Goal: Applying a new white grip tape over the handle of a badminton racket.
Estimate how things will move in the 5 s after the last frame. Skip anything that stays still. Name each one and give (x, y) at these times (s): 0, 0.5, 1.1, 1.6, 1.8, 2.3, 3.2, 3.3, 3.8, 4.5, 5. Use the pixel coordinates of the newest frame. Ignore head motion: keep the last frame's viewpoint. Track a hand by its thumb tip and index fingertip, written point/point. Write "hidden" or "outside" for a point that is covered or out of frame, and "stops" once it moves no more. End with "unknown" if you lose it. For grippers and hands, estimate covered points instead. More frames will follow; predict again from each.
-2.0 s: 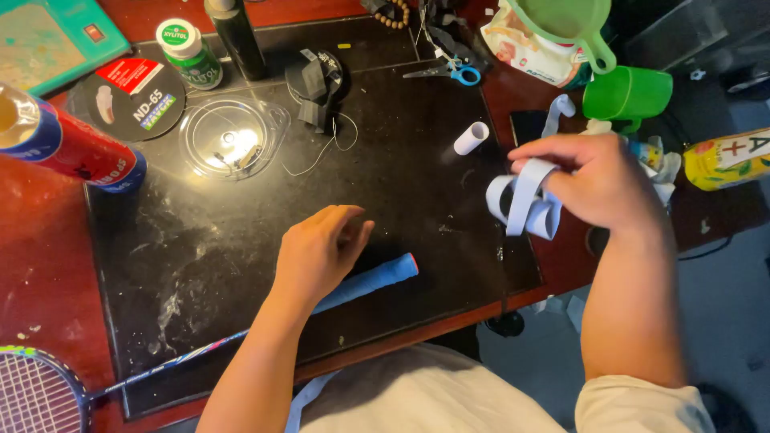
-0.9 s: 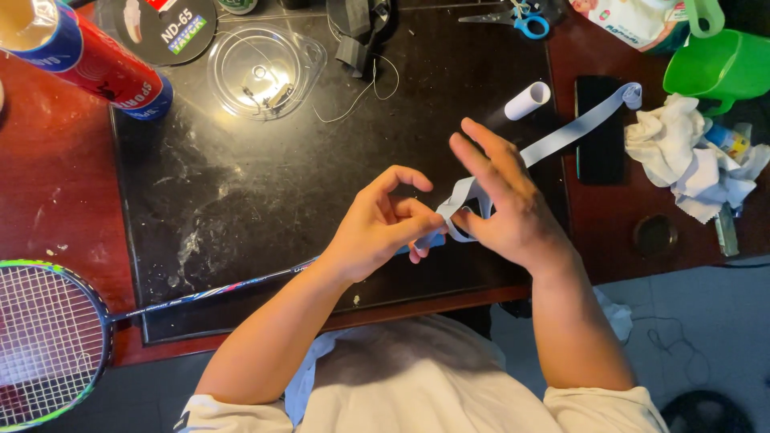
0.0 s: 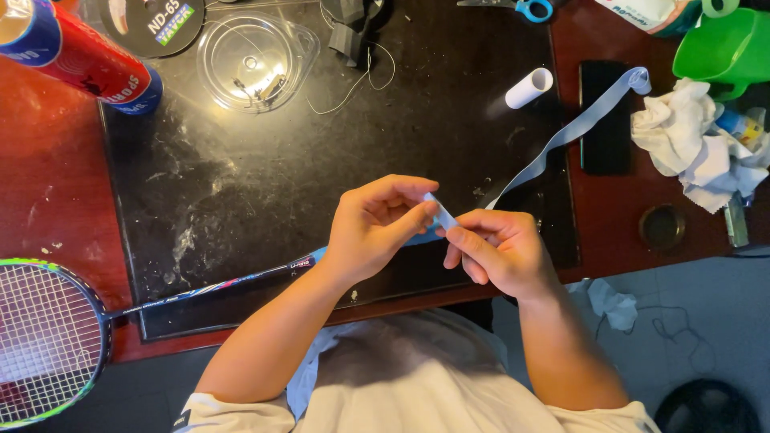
badminton racket with blue handle: (226, 284) (226, 284) (227, 279) (228, 279) (226, 279) (227, 278) (221, 278) (221, 278) (213, 285) (213, 285) (207, 283)
white grip tape strip: (445, 218) (449, 224) (462, 225) (450, 230) (449, 233) (441, 235) (465, 241) (467, 230) (452, 234) stops
left hand: (426, 210)/(432, 186) (425, 202)/(426, 189) (416, 249)/(412, 211) (430, 251)/(429, 213) (429, 240)/(424, 218) (423, 224)/(418, 212) (427, 213)/(423, 196) (431, 210)/(425, 194) (443, 211)/(435, 195) (455, 214)/(446, 195) (454, 223)/(451, 193)
right hand: (455, 232)/(444, 234) (464, 234)/(448, 226) (478, 228)/(465, 215) (465, 237)/(469, 231) (461, 242)/(466, 238) (445, 251)/(454, 249) (468, 261)/(466, 253) (455, 264)/(466, 253) (453, 255)/(453, 245) (450, 253)/(454, 247) (446, 250)/(451, 244)

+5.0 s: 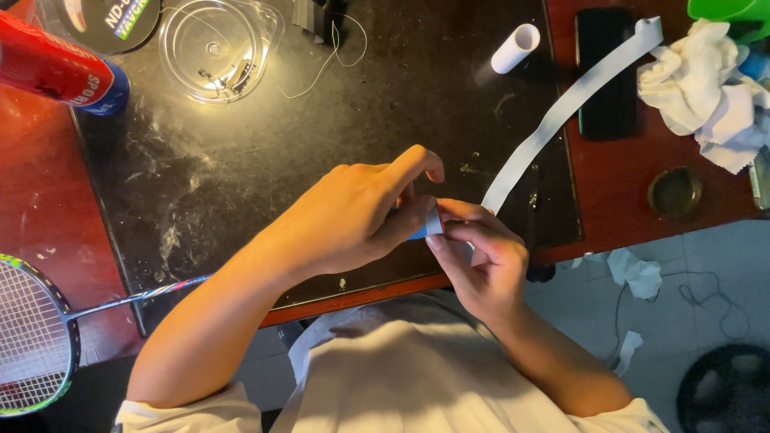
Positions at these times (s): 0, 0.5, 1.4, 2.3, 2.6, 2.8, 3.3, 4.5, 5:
badminton racket with blue handle: (190, 283) (186, 283) (190, 272) (185, 251) (185, 245) (180, 239) (180, 221) (191, 262) (181, 271)
white grip tape strip: (434, 223) (441, 231) (444, 221) (447, 221) (447, 226) (449, 222) (443, 222) (450, 224) (444, 232)
left hand: (430, 213)/(427, 179) (415, 253)/(431, 207) (417, 246)/(440, 201) (437, 263)/(441, 206) (429, 254)/(434, 221) (433, 241)/(436, 217) (427, 238)/(426, 222) (428, 251)/(436, 183) (424, 258)/(430, 185)
right hand: (434, 238)/(438, 232) (444, 255)/(454, 250) (439, 241)/(447, 235) (439, 241)/(449, 233) (438, 244)/(450, 233) (435, 245)/(448, 240) (434, 241)/(443, 236) (439, 254)/(452, 247) (437, 267)/(443, 261)

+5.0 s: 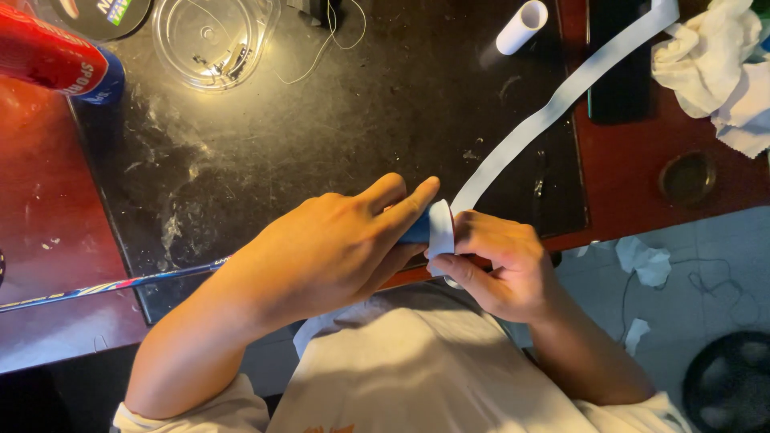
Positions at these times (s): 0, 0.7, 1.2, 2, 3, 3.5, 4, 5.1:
badminton racket with blue handle: (162, 275) (149, 301) (146, 272) (136, 253) (88, 266) (79, 263) (36, 273) (87, 274)
white grip tape strip: (442, 229) (430, 224) (433, 221) (419, 183) (384, 159) (386, 164) (437, 113) (426, 133)
left hand: (419, 257)/(425, 179) (410, 260)/(414, 212) (416, 239)/(400, 213) (365, 211)/(372, 162) (340, 204)/(330, 148) (338, 200)/(320, 165) (298, 193)/(266, 148) (326, 222)/(297, 170)
right hand: (435, 265)/(441, 260) (422, 240)/(430, 232) (420, 242)/(429, 228) (416, 206)/(418, 194) (380, 188)/(376, 175) (379, 186)/(397, 180) (431, 142)/(439, 143) (421, 159)/(463, 171)

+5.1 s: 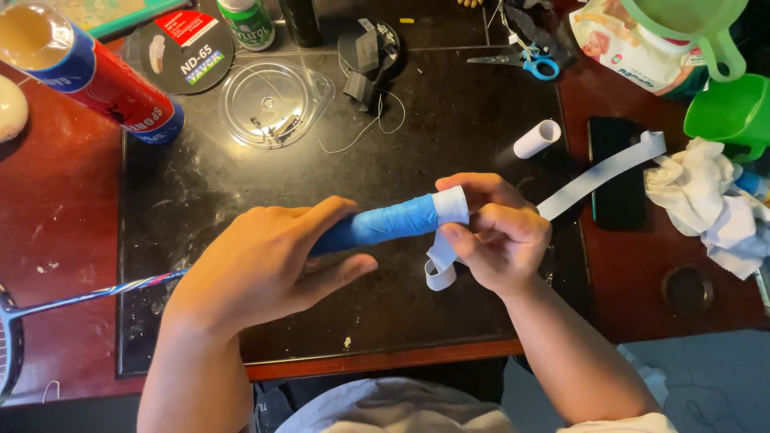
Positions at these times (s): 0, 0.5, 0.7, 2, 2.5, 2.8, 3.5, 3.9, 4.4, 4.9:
badminton racket with blue handle: (162, 278) (160, 266) (158, 274) (150, 296) (154, 268) (157, 261) (176, 225) (179, 248) (184, 259) (182, 264)
white grip tape strip: (451, 209) (461, 191) (463, 189) (448, 190) (450, 184) (456, 181) (466, 178) (472, 180) (470, 180) (464, 190)
left hand: (370, 265)/(350, 220) (365, 238)/(348, 199) (368, 236)/(346, 206) (367, 211)/(336, 219) (362, 213)/(328, 217) (370, 231)/(344, 196) (374, 213)/(365, 172) (385, 221)/(364, 183) (386, 222)/(363, 189) (391, 249)/(355, 207)
right hand: (447, 228)/(477, 243) (456, 215)/(462, 216) (456, 212)/(453, 203) (454, 200)/(449, 214) (443, 207)/(442, 211) (448, 203)/(448, 203) (459, 200)/(458, 199) (461, 199)/(466, 196) (457, 203)/(460, 197) (453, 211)/(457, 212)

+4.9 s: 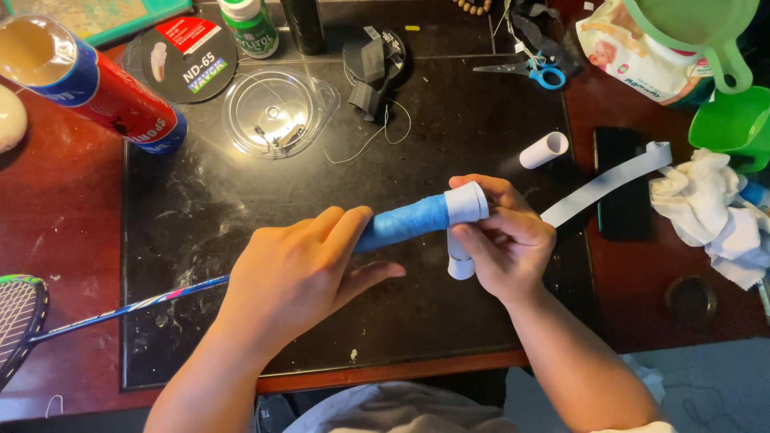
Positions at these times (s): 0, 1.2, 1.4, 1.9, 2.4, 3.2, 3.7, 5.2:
badminton racket with blue handle: (183, 291) (178, 308) (177, 310) (185, 308) (185, 297) (183, 289) (179, 295) (176, 309)
left hand: (396, 269)/(359, 227) (381, 245)/(359, 214) (384, 250)/(359, 220) (391, 256)/(352, 246) (375, 246)/(371, 216) (373, 251)/(368, 215) (376, 250)/(365, 203) (374, 266)/(339, 252)
right hand: (455, 227)/(459, 227) (460, 231)/(444, 211) (457, 235)/(444, 217) (448, 233)/(442, 222) (449, 228)/(442, 207) (454, 237)/(455, 246) (449, 234)/(443, 220) (442, 241)/(453, 238)

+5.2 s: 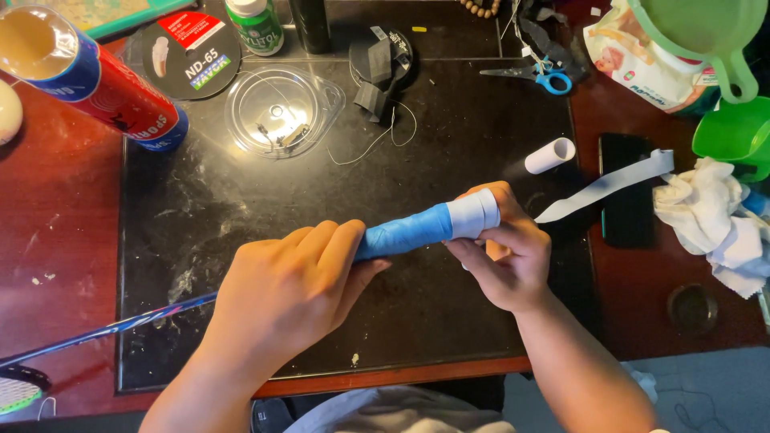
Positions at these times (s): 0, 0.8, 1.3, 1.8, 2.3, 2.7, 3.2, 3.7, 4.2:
badminton racket with blue handle: (180, 307) (188, 280) (188, 289) (186, 302) (186, 300) (180, 298) (179, 270) (194, 285) (188, 294)
white grip tape strip: (473, 214) (473, 207) (479, 205) (480, 204) (478, 207) (471, 217) (472, 211) (486, 198) (473, 182)
left hand: (381, 267)/(346, 252) (382, 244)/(346, 238) (387, 254)/(361, 225) (391, 258)/(364, 238) (390, 257)/(360, 240) (387, 260)/(350, 253) (376, 256)/(360, 217) (394, 251)/(377, 208) (383, 240)/(363, 200)
right hand: (449, 242)/(460, 239) (455, 238)/(458, 234) (460, 243)/(457, 239) (463, 232)/(455, 228) (458, 234)/(452, 227) (452, 239)/(476, 176) (457, 235)/(471, 185) (478, 224)/(505, 172) (473, 211)/(481, 202)

